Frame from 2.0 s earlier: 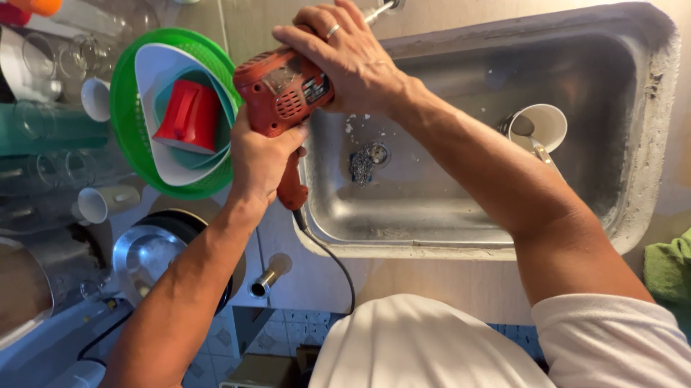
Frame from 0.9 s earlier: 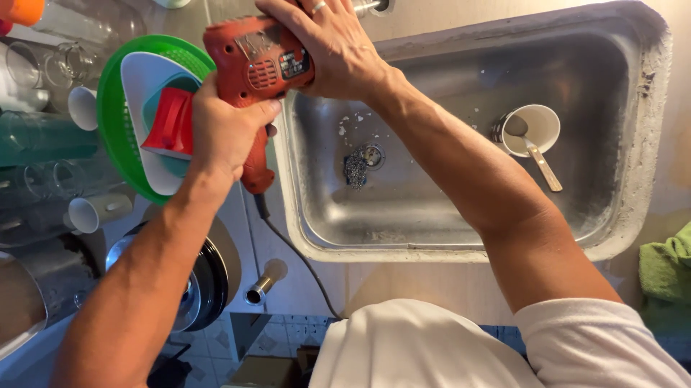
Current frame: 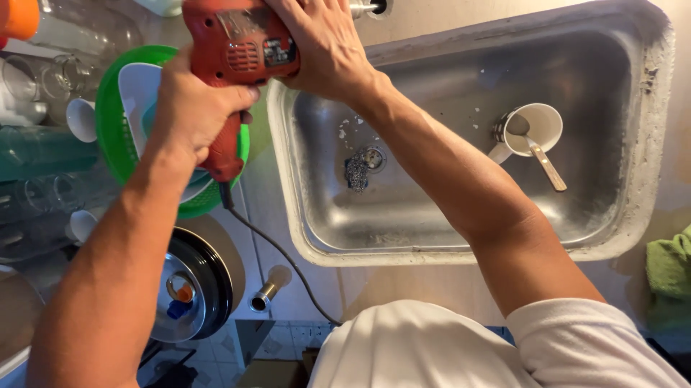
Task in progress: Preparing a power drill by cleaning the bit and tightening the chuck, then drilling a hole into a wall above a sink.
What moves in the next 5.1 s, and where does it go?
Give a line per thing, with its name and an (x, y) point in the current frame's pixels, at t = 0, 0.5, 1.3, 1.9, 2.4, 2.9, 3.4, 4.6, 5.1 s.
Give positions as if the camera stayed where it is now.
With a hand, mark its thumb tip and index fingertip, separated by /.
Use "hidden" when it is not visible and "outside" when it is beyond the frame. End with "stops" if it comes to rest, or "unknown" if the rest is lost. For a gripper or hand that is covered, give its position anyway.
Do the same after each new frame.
red corded power drill: (244, 48) (282, 89) (312, 112) (354, 115) (336, 120) (354, 125) (343, 126) (376, 122) (391, 126)
left hand: (262, 95)/(241, 61) (301, 129)/(268, 96) (336, 163)/(313, 128) (377, 172)/(350, 149) (361, 176)/(340, 143) (381, 182)/(356, 156) (370, 182)/(350, 168) (425, 168)/(380, 148) (436, 179)/(394, 149)
right hand: (278, 59)/outside (294, 89)/(286, 26) (304, 111)/(307, 50) (348, 93)/(347, 66) (335, 96)/(334, 67) (349, 109)/(345, 78) (344, 110)/(335, 80) (409, 162)/(425, 110) (413, 234)/(429, 164)

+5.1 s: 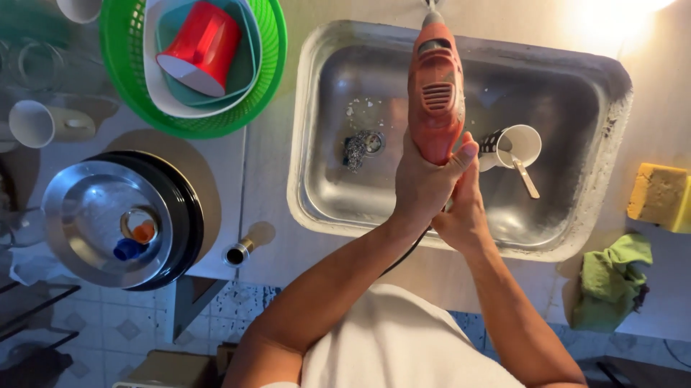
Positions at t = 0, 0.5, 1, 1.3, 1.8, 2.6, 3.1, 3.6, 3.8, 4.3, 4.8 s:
red corded power drill: (436, 95) (438, 93) (454, 93) (471, 99) (479, 102) (510, 99) (530, 87) (513, 110) (501, 113) (521, 106) (497, 110)
left hand: (479, 144)/(429, 120) (473, 140)/(421, 118) (449, 167)/(427, 122) (449, 171)/(424, 116) (524, 162)/(504, 77) (545, 131)/(533, 82) (566, 134)/(553, 64) (546, 160)/(540, 97) (535, 163)/(531, 105) (555, 156)/(549, 88) (532, 159)/(528, 89)
right hand: (422, 204)/(456, 140) (414, 179)/(437, 141) (432, 171)/(441, 156) (443, 163)/(440, 160) (454, 167)/(462, 174) (483, 161)/(490, 169) (532, 163)/(548, 164) (494, 176)/(507, 175) (486, 179)/(496, 181) (519, 171)/(536, 176) (476, 179)/(488, 176)

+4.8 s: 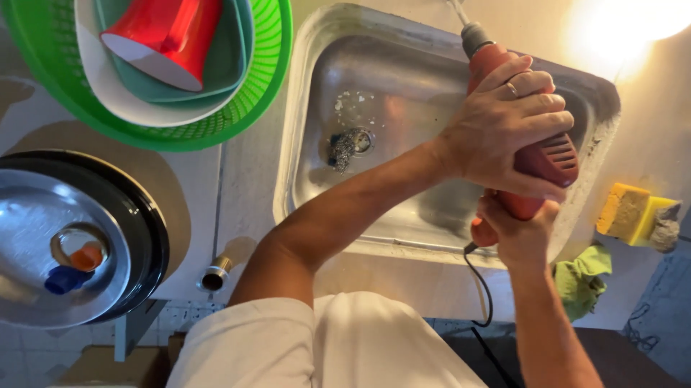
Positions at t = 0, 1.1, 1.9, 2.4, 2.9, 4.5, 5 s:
red corded power drill: (524, 135) (658, 11) (660, 6) (661, 2) outside outside outside
left hand: (566, 199)/(570, 121) outside outside outside outside (489, 54)/outside outside
right hand: (485, 199)/(499, 199) (679, 110)/outside outside/(642, 61) outside/(647, 58) outside/(651, 35) unknown

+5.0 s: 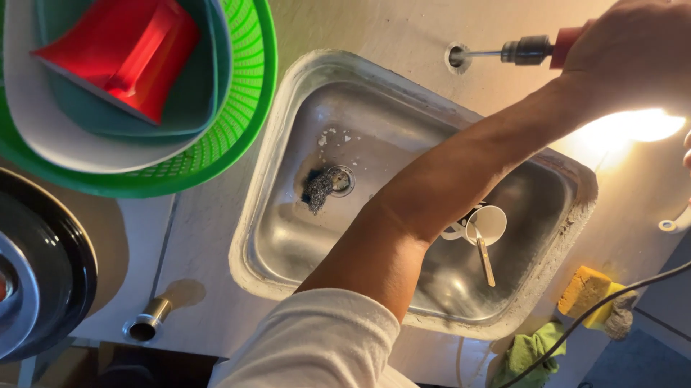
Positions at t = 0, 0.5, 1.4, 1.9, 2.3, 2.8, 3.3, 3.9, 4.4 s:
red corded power drill: (626, 54) (658, 90) (610, 207) (571, 222) (544, 228) (513, 233) (474, 235) (413, 200) (346, 169)
left hand: (659, 93)/(665, 83) (662, 123)/(668, 113) (647, 232)/(614, 172) (612, 251)/(574, 187) (595, 251)/(546, 197) (566, 254)/(532, 210) (502, 259)/(525, 192) (423, 272)/(408, 249) (343, 235)/(337, 240)

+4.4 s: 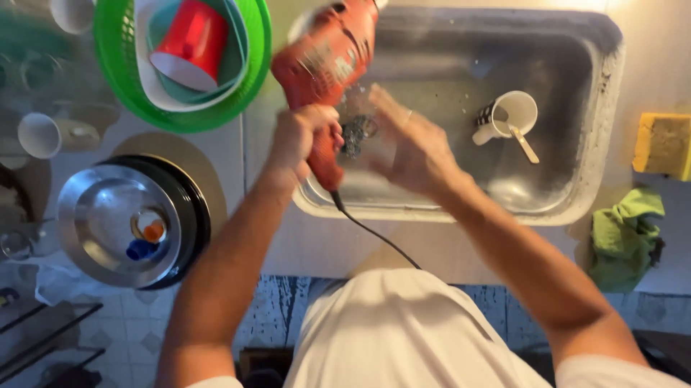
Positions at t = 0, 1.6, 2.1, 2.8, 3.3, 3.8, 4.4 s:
red corded power drill: (322, 67) outside outside outside (302, 55) (302, 48) (300, 27)
left hand: (339, 123)/(339, 131) (272, 11)/(268, 8) outside (284, 38)/(279, 34) (319, 89)/(314, 94) (318, 81)/(309, 83) (308, 64)/(300, 58)
right hand: (369, 170)/(372, 94) outside unknown

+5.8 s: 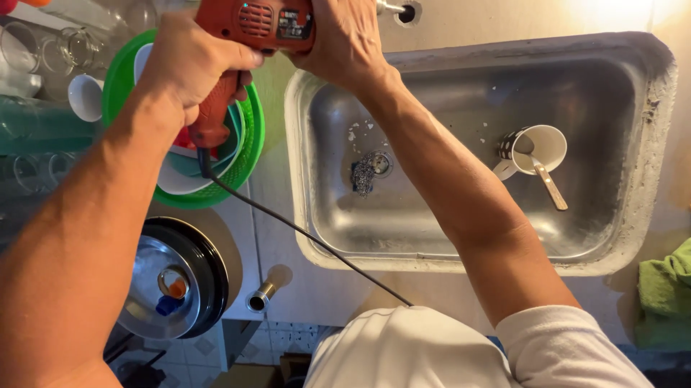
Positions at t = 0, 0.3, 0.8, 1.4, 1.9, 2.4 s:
red corded power drill: (254, 22) (268, 63) (271, 72) (274, 64) (274, 45) (271, 20)
left hand: (263, 60)/(254, 49) (277, 108)/(275, 93) (289, 115)/(282, 109) (290, 104)/(284, 100) (285, 88)/(278, 78) (279, 63)/(271, 50)
right hand: (291, 39)/outside (291, 72)/(295, 8) (299, 87)/(290, 23) (301, 77)/(296, 10) (300, 66)/outside (298, 44)/outside

